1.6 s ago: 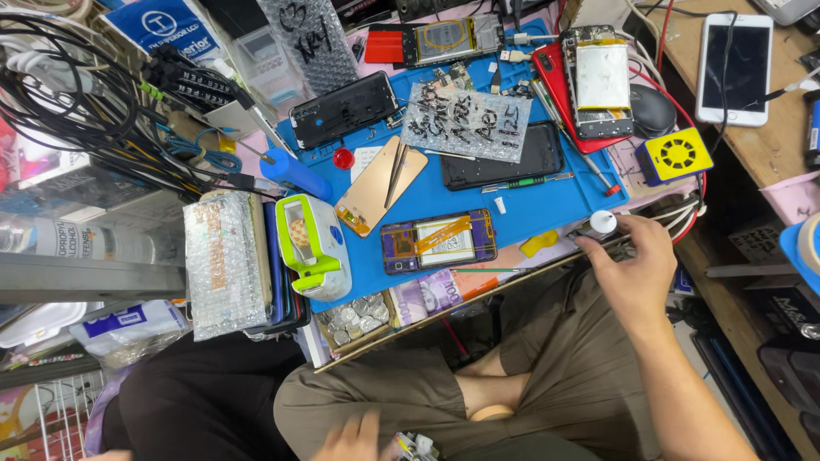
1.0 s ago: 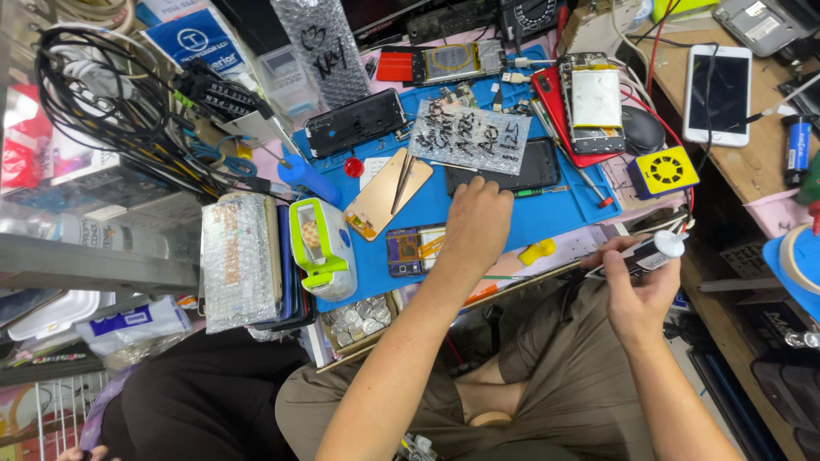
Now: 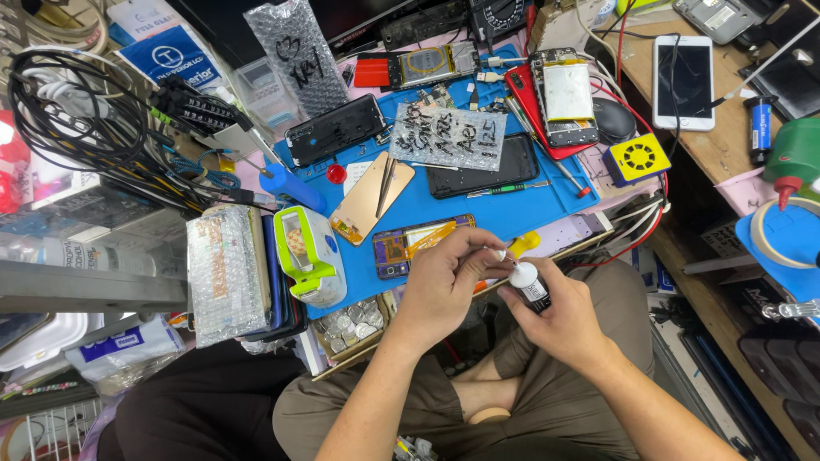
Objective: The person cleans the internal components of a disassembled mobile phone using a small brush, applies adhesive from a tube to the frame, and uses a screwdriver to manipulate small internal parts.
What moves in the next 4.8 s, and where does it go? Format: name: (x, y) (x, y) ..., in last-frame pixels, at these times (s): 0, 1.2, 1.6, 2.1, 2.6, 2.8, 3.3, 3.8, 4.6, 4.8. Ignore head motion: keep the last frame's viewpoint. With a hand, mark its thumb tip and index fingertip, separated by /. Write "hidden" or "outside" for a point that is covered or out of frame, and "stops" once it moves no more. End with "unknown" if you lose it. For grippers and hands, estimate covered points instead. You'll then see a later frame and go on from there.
adhesive tube: (532, 288) (528, 294) (518, 307) (623, 428) hidden hidden hidden hidden hidden hidden
silver screwdriver with red cap: (568, 175) (568, 175) (568, 175) (568, 175) (568, 175) (568, 175) (568, 175) (571, 171) (525, 274) (546, 276)
left hand: (490, 251)/(499, 249) (470, 273)/(492, 256) (474, 295)/(496, 279) (558, 408)/(571, 397) (447, 310)/(460, 288) (383, 296)/(387, 278) (419, 339)/(418, 334) (437, 336)/(434, 329) (463, 249)/(464, 258) (472, 273)/(471, 277)
right hand: (504, 292)/(517, 263) (515, 303)/(515, 266) (502, 322)/(502, 286) (629, 415)/(576, 425) (818, 317)/outside (773, 296)/(796, 285) (589, 206)/(601, 188) (588, 192)/(595, 193) (539, 281)/(542, 274) (541, 283)/(540, 271)

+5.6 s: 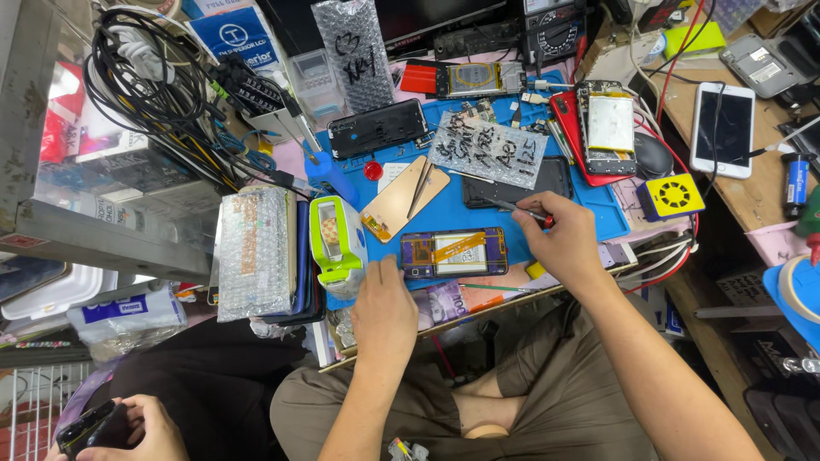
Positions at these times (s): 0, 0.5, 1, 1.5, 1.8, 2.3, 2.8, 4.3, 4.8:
silver screwdriver with red cap: (524, 213) (526, 211) (569, 238) (588, 263) (549, 306) (550, 317) (544, 314) (557, 311) (572, 292)
left hand: (399, 273)/(394, 258) (421, 268)/(418, 252) (485, 187)/(481, 188) (467, 232)/(457, 235) (469, 303)/(474, 300) (477, 311)/(479, 310) (477, 307)/(482, 309) (491, 308)/(492, 313) (486, 300)/(493, 311)
right hand: (517, 213)/(522, 203) (519, 210)/(524, 201) (561, 237)/(568, 229) (580, 271)/(582, 259) (547, 317)/(546, 306) (544, 325)/(546, 313) (544, 331)/(545, 318) (556, 329)/(560, 317) (573, 298)/(584, 290)

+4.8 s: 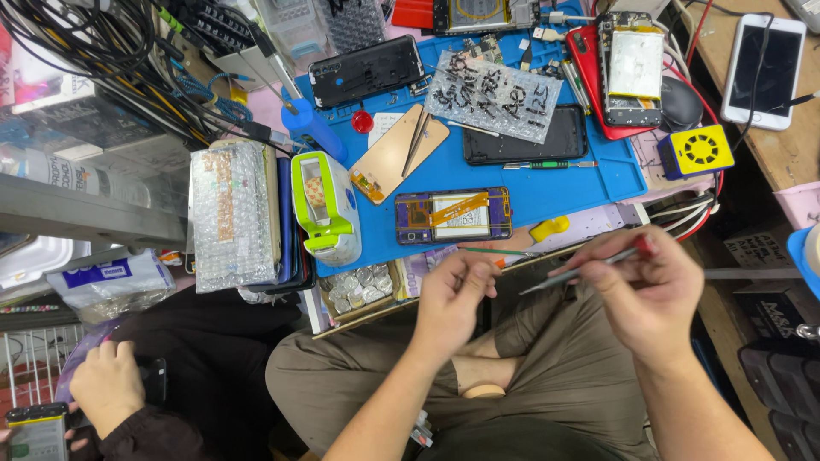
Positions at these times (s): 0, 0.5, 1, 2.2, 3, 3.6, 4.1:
silver screwdriver with red cap: (592, 265) (544, 293) (530, 309) (559, 278) (559, 296) (565, 186) (541, 185)
left hand: (488, 267)/(495, 278) (490, 280)/(500, 296) (497, 293)/(500, 288) (465, 283)/(464, 281) (474, 286)/(475, 286) (508, 213)/(510, 203) (482, 217)/(512, 199)
right hand: (584, 265)/(596, 256) (534, 299)/(531, 285) (508, 294)/(512, 288) (554, 270)/(539, 277) (552, 294)/(545, 288) (550, 192)/(581, 167) (531, 191)/(545, 168)

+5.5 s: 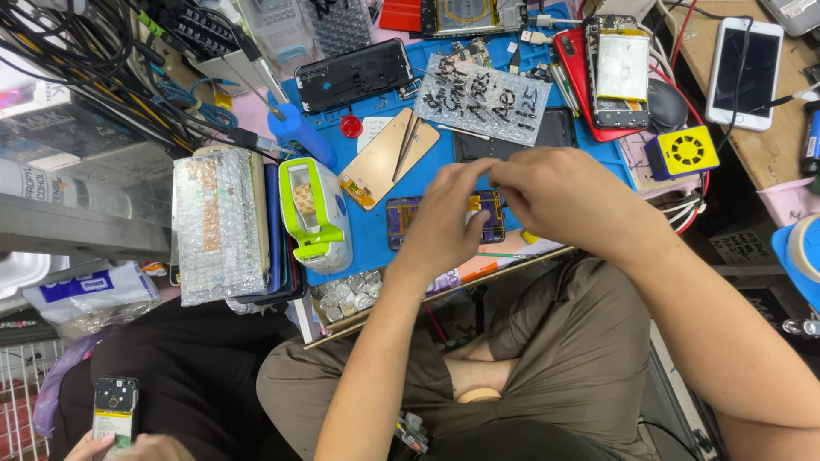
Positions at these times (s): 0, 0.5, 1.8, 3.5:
silver screwdriver with red cap: hidden (506, 200) (552, 181) (622, 150)
left hand: (488, 217)/(490, 160) (477, 257)/(465, 189) (434, 216)/(438, 202) (450, 299)/(450, 275)
right hand: (505, 195)/(498, 179) (502, 185)/(509, 172) (570, 186)/(567, 176) unknown

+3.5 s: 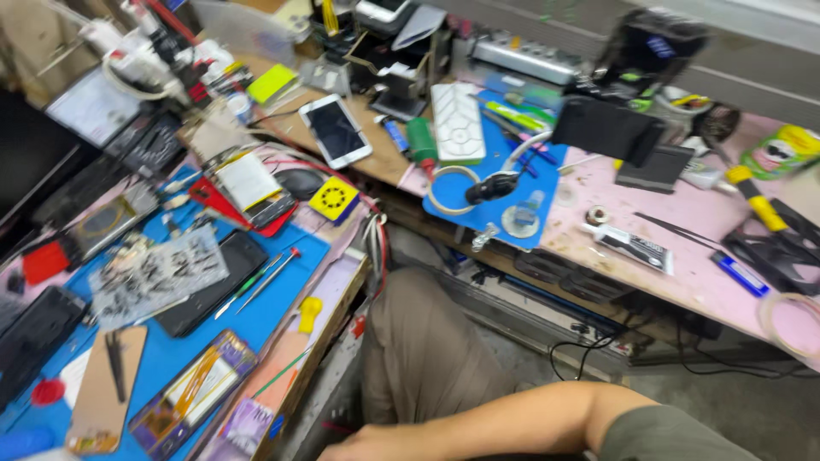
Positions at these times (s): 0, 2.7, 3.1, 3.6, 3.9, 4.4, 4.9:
opened purple phone with orange flex cable: (195, 393) (195, 393) (195, 393) (167, 425) (176, 410) (180, 409) (156, 450)
yellow rubber band: hidden (162, 255) (162, 377) (85, 390) hidden hidden hidden
left hand: (322, 446)/(308, 424) (157, 243)/(153, 230) (165, 366)/(156, 350) (78, 371)/(63, 347) (2, 431)/outside (46, 453)/(18, 415) outside/(102, 443)

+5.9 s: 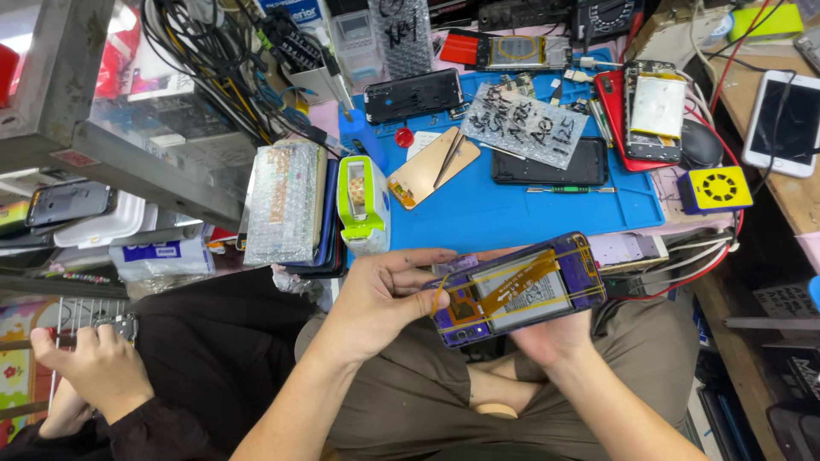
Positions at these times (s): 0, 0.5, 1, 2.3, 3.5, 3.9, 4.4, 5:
opened purple phone with orange flex cable: (516, 289) (496, 297) (497, 271) (512, 318) (509, 310) (498, 289) (497, 277) (470, 263)
yellow rubber band: (442, 292) (481, 313) (492, 311) (514, 323) (507, 318) (495, 295) (494, 283) (470, 262)
left hand: (444, 300)/(453, 259) (423, 320)/(456, 275) (481, 303)/(496, 254) (458, 320)/(487, 275) (462, 330)/(459, 276) (494, 336)/(481, 272) (489, 301)/(485, 269) (478, 280)/(462, 258)
right hand: (565, 260)/(517, 248) (529, 309)/(521, 322) (540, 293)/(530, 265) (561, 321)/(545, 306) (559, 325)/(556, 309) (542, 311)/(519, 297) (534, 305)/(526, 287) (562, 291)/(562, 272)

